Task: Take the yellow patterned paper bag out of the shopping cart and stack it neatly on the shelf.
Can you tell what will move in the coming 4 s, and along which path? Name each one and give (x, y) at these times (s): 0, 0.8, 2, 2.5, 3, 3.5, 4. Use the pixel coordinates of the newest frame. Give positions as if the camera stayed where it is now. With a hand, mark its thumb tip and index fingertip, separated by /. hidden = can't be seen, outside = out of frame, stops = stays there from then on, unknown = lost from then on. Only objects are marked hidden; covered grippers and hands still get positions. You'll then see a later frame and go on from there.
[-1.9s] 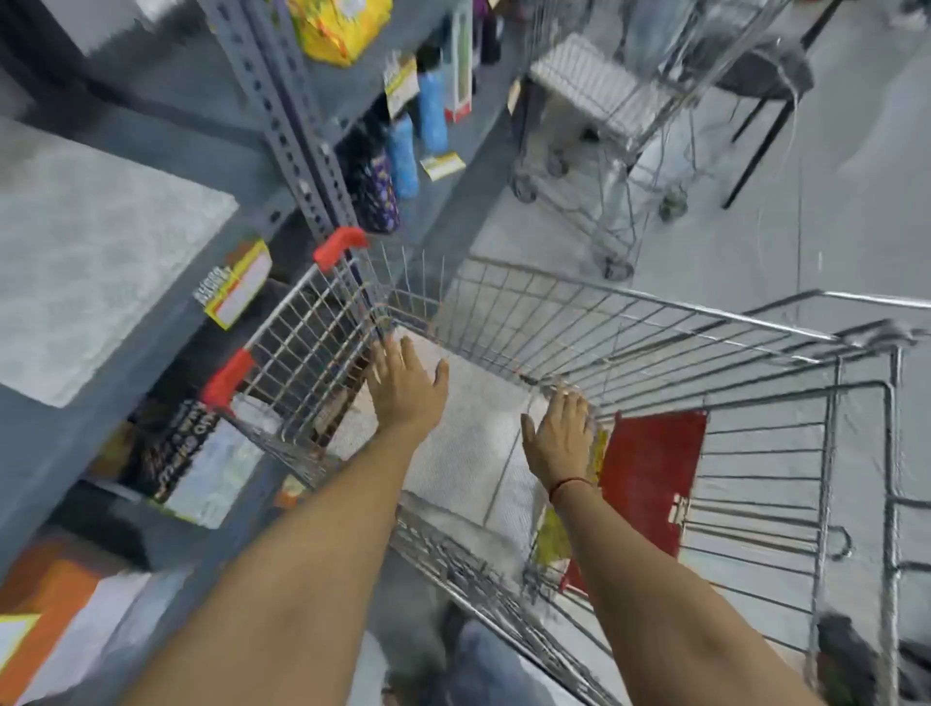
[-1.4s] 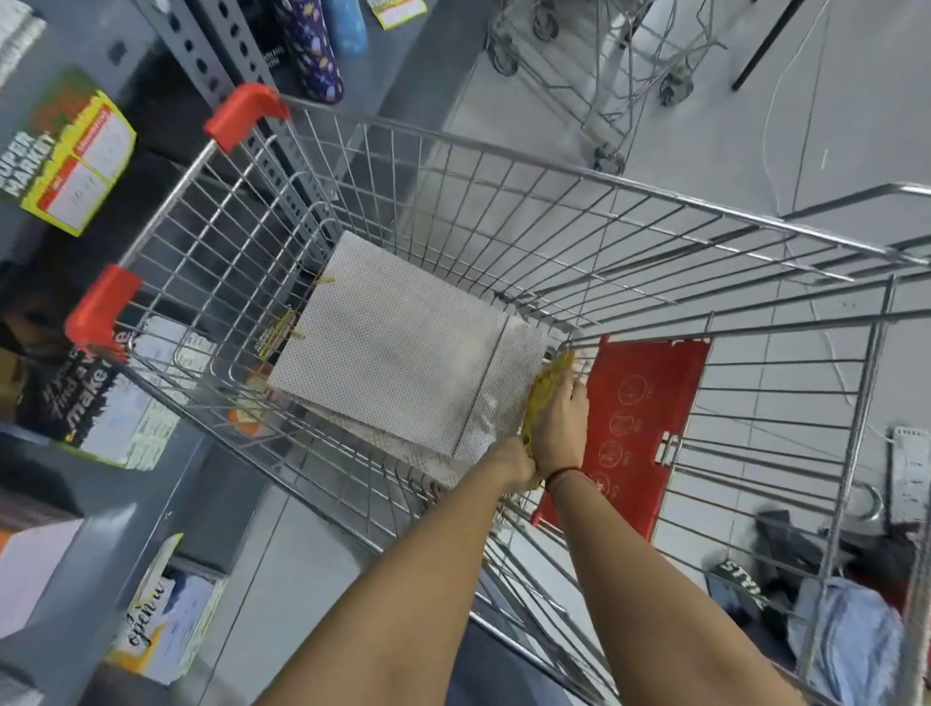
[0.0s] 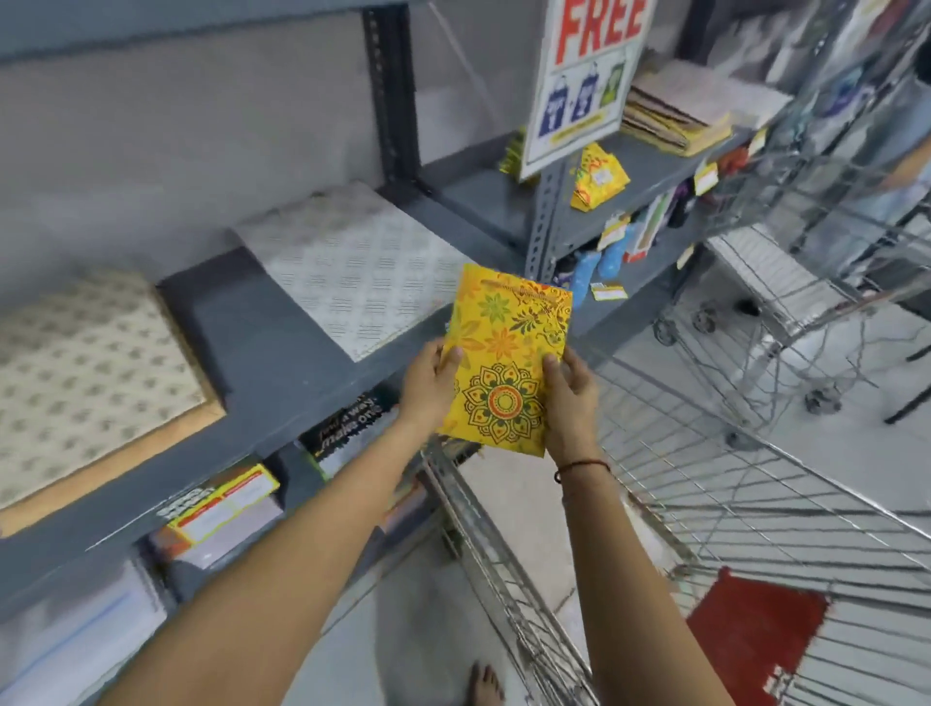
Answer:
yellow floral patterned paper bag: (505, 358) outside outside outside outside outside outside
left hand: (459, 346)/(457, 347) outside outside outside outside outside (351, 368)/(354, 354)
right hand: (546, 359)/(546, 346) outside outside outside outside outside (420, 363)/(428, 349)

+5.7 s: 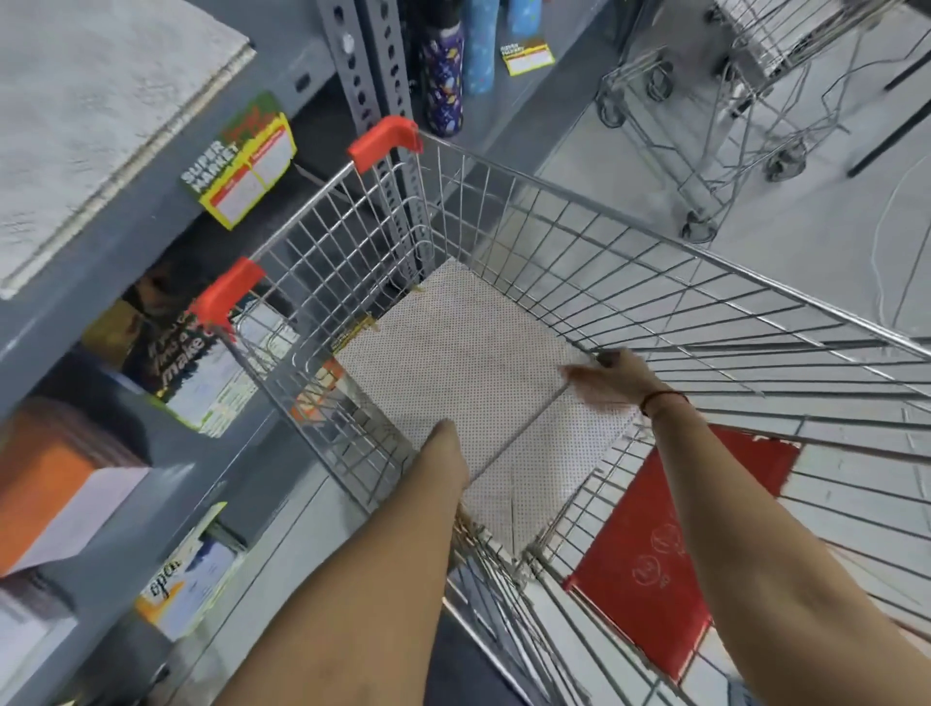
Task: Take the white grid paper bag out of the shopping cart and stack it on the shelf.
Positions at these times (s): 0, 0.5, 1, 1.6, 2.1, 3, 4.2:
white fine grid paper bag: (480, 393) (482, 361) (497, 260) (257, 175) (1, 140) (70, 155) (91, 90)
left hand: (455, 419)/(466, 447) (426, 413)/(444, 439) (326, 395)/(323, 431) unknown
right hand: (562, 369)/(587, 381) (543, 291)/(580, 295) (518, 32)/(583, 40) unknown

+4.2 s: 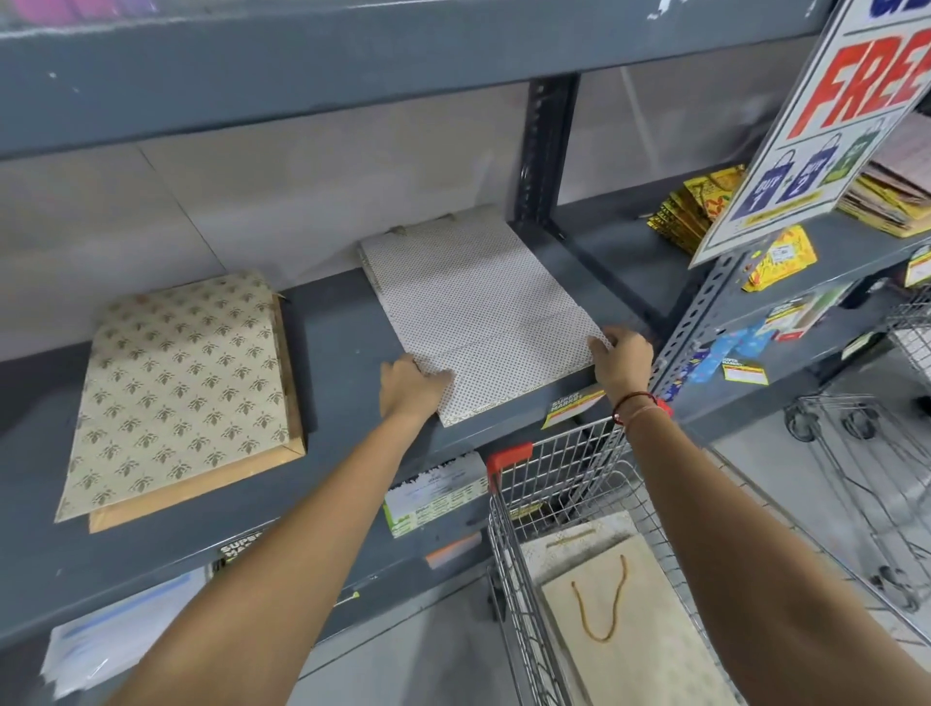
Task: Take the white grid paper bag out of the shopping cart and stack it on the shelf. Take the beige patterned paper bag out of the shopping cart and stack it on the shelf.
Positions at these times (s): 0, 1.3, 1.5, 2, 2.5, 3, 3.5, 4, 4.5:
beige motif patterned paper bag: (633, 629) (633, 629) (633, 629) (638, 655) (684, 637) (579, 564) (334, 395) (262, 374) (141, 376)
left hand: (452, 370)/(430, 373) (650, 635)/(609, 631) (650, 687)/(609, 686) (616, 661)/(582, 689) (640, 588)/(614, 576) (524, 535)/(523, 511) (245, 429)/(267, 419) (179, 432)/(198, 419) (82, 413)/(73, 444)
right hand: (591, 337)/(598, 345) (680, 656)/(700, 651) (680, 688)/(709, 680) (702, 676)/(717, 704) (743, 683)/outside (673, 627)/(686, 650) (439, 446)/(465, 467) (365, 388)/(396, 421) (239, 388)/(255, 365)

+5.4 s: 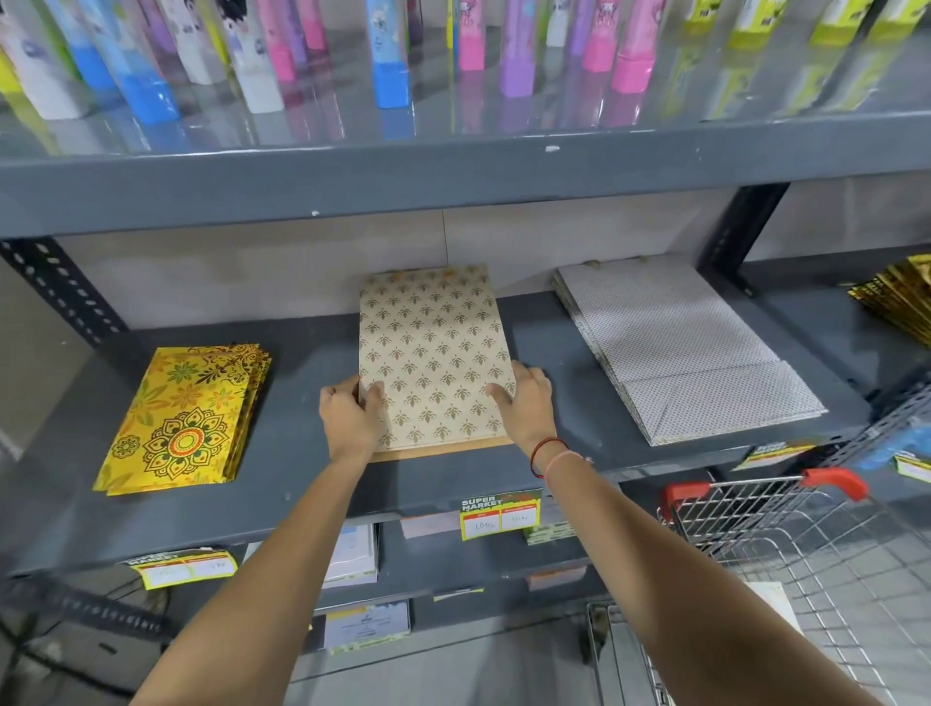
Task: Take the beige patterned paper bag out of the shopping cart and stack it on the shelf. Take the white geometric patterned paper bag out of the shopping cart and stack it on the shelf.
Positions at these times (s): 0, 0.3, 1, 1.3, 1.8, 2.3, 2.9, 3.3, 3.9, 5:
white geometric patterned paper bag: (768, 604) (768, 604) (768, 604) (768, 604) (768, 604) outside outside outside outside (845, 454)
left hand: (374, 383)/(379, 398) (376, 384)/(366, 389) (786, 491)/(775, 470) (819, 617)/(792, 592) unknown
right hand: (492, 383)/(506, 366) (494, 384)/(514, 367) (820, 493)/(822, 486) (919, 660)/(925, 658) outside outside outside outside outside outside

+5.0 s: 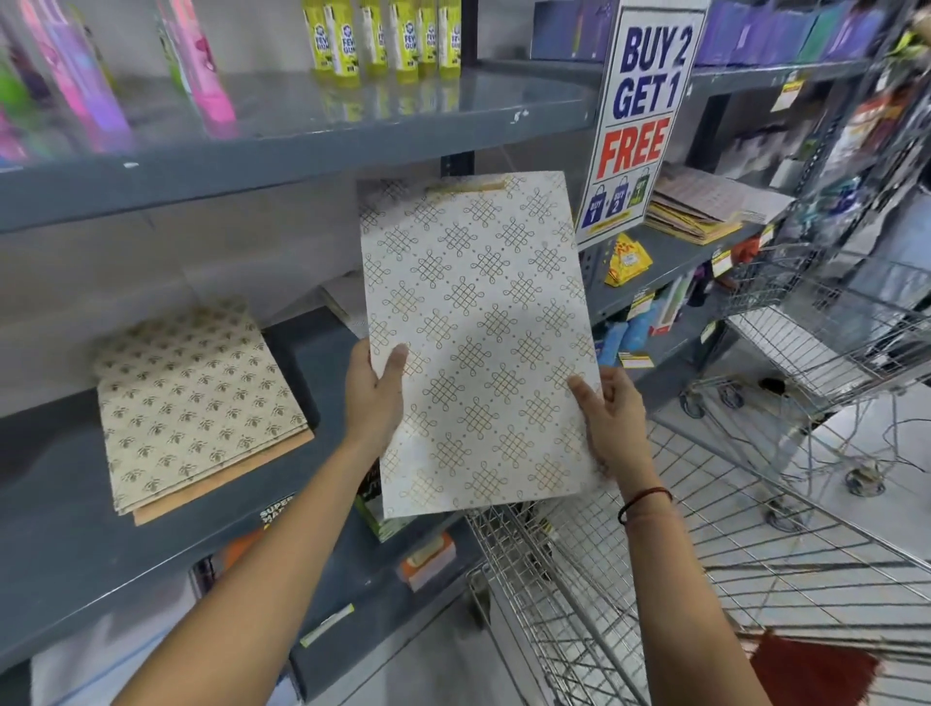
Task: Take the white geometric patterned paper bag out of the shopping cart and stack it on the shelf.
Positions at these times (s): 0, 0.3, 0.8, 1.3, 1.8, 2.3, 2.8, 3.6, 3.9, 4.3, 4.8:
white geometric patterned paper bag: (480, 342) (470, 376) (455, 367) (430, 314) (430, 323) (425, 319) (424, 317) stops
left hand: (402, 341)/(392, 336) (399, 358)/(387, 355) (383, 352)/(372, 351) (369, 304)/(364, 306) (385, 333)/(380, 328) (447, 352)/(400, 353) (461, 372)/(410, 364) (449, 379)/(421, 375) (444, 382)/(422, 371) (415, 383)/(433, 385) (372, 385)/(367, 369)
right hand: (573, 374)/(580, 374) (552, 391)/(559, 389) (538, 397)/(544, 398) (514, 309)/(510, 312) (507, 311)/(512, 315) (508, 316)/(518, 321) (499, 320)/(517, 324) (514, 345)/(513, 320) (515, 349)/(515, 320) (517, 324)/(525, 329) (508, 327)/(520, 314)

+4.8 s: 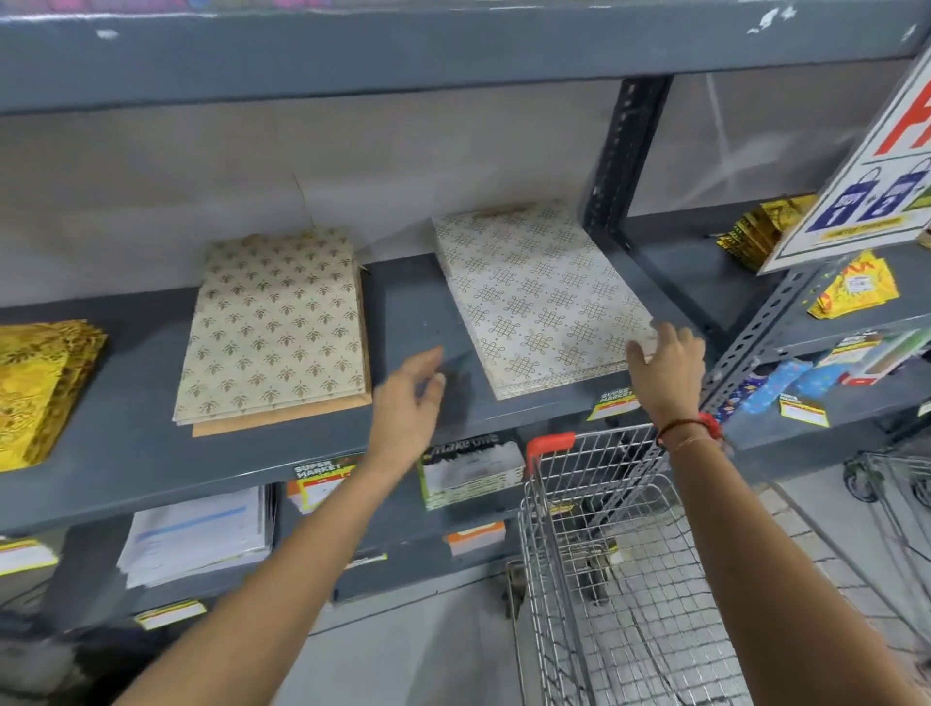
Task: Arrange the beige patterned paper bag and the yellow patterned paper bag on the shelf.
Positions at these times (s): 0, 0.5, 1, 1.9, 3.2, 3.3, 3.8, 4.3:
left hand: (437, 374)/(439, 350) (212, 386)/(198, 373) (228, 402)/(210, 407) (230, 401)/(210, 402) (232, 420)/(204, 404) (233, 420)/(206, 408) (216, 415)/(208, 404) (211, 410)/(205, 404)
right hand: (634, 342)/(657, 327) (368, 355)/(376, 324) (334, 392)/(340, 362) (339, 379)/(363, 384) (334, 408)/(354, 389) (328, 397)/(353, 391) (340, 388)/(361, 393) (340, 388)/(356, 396)

